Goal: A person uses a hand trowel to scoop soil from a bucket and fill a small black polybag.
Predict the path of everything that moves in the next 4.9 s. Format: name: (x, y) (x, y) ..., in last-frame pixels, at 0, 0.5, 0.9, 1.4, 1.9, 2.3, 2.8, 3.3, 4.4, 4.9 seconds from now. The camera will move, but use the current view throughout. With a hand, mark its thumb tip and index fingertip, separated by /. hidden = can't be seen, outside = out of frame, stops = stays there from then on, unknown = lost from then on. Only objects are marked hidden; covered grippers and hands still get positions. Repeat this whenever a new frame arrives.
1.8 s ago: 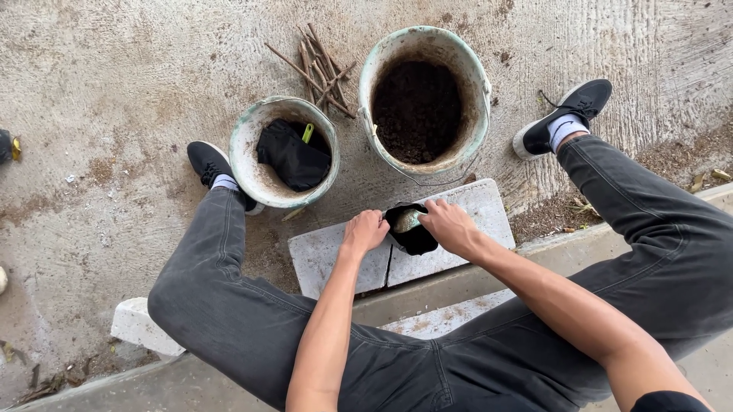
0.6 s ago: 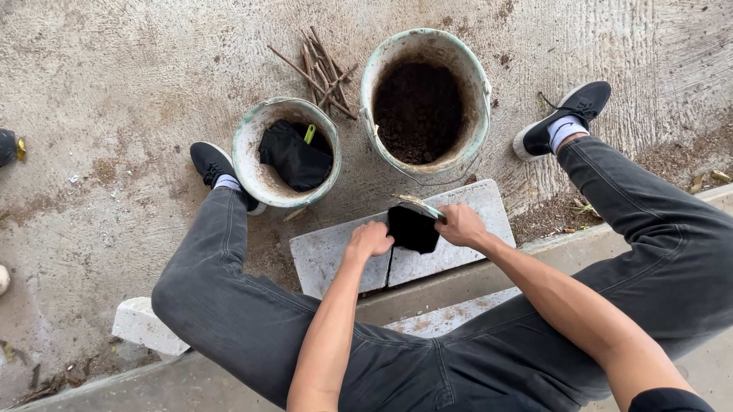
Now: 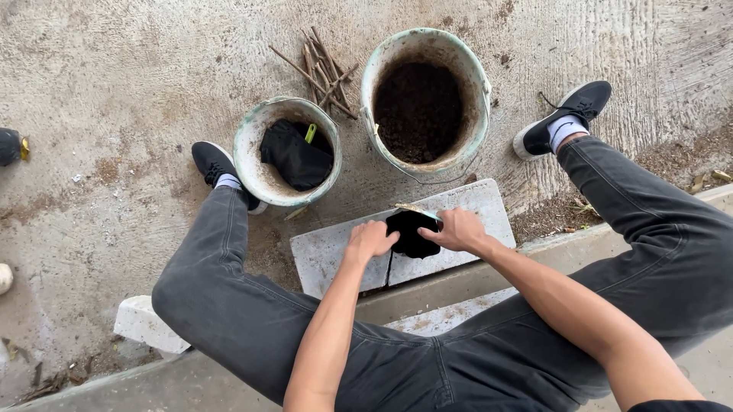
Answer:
teal hand trowel: (421, 212) (422, 217) (425, 209) (419, 212) (419, 213) (422, 209) (421, 212) (394, 175) (409, 125) (422, 135)
left hand: (399, 237)/(383, 243) (392, 244)/(385, 247) (399, 238)/(382, 245) (397, 246)/(383, 247) (392, 246)/(383, 243) (396, 245)/(377, 244) (389, 237)/(379, 240) (395, 198)/(391, 213) (298, 146)/(291, 144) (269, 130)/(264, 125)
right hand: (422, 234)/(444, 236) (440, 240)/(448, 239) (436, 233)/(448, 237) (437, 233)/(448, 235) (438, 235)/(448, 238) (430, 230)/(446, 233) (440, 233)/(449, 234) (401, 196)/(400, 209) (401, 115)/(402, 106) (339, 71)/(339, 71)

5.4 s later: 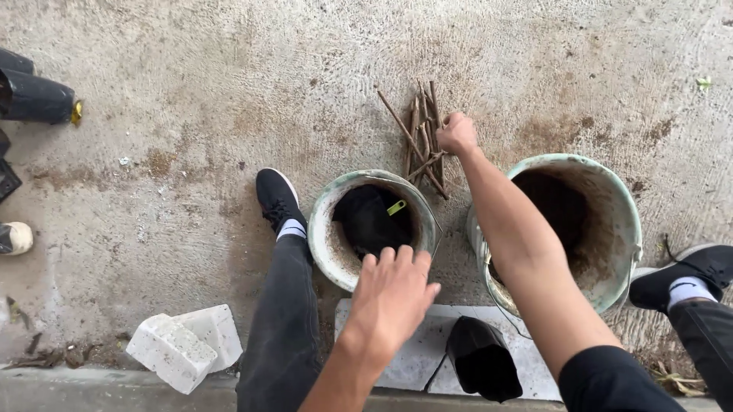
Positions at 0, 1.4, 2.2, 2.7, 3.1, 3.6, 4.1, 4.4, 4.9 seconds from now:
large pale green bucket of soil: (558, 235) (558, 235) (558, 235) (558, 235) (558, 235) (558, 235) (558, 235) (553, 240) (593, 224)
brown stick cutting: hidden (465, 90) (470, 250) (557, 312) (593, 383) (601, 409) (450, 361) (458, 346) (447, 323)
left hand: (438, 284)/(422, 265) (425, 286)/(414, 261) (475, 271)/(464, 261) (491, 311)/(486, 298) (479, 376)/(482, 362) outside/(546, 396) (476, 377)/(473, 373) (483, 360)/(478, 355) (474, 331)/(471, 328)
right hand: (446, 138)/(443, 126) (435, 123)/(436, 113) (471, 250)/(463, 237) (629, 334)/(629, 324) outside/(680, 391) outside (629, 294)/(638, 295) (600, 256)/(593, 263) (640, 232)/(645, 240)

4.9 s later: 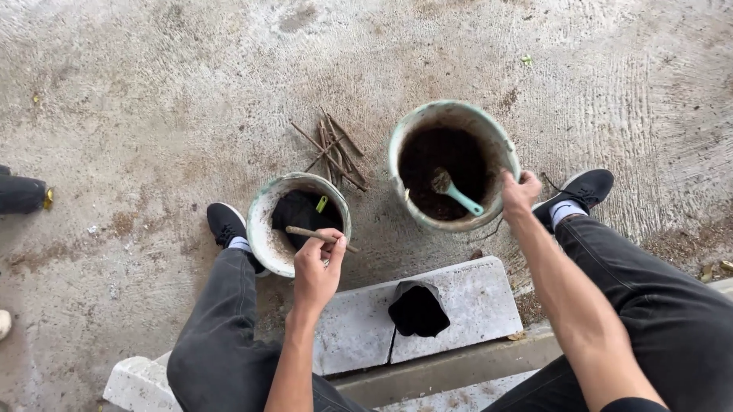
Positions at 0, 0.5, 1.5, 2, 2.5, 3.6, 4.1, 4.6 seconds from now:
large pale green bucket of soil: (452, 166) (525, 145) (531, 166) stops
brown stick cutting: (322, 238) (317, 234) (373, 309) (399, 318) (395, 317) (396, 310) (399, 307) (398, 300)
left hand: (343, 239)/(342, 239) (336, 233)/(338, 236) (381, 304)/(383, 308) (418, 318)/(414, 319) (408, 311)/(407, 314) (411, 306)/(410, 310) (413, 311)/(405, 303) (391, 321)/(387, 322)
right hand: (502, 168)/(508, 174) (573, 173)/(578, 177) (440, 308)/(451, 309) (437, 306)/(449, 309) (436, 306)/(447, 308) (434, 303)/(447, 307) (442, 304)/(454, 308) (437, 311)/(448, 316)

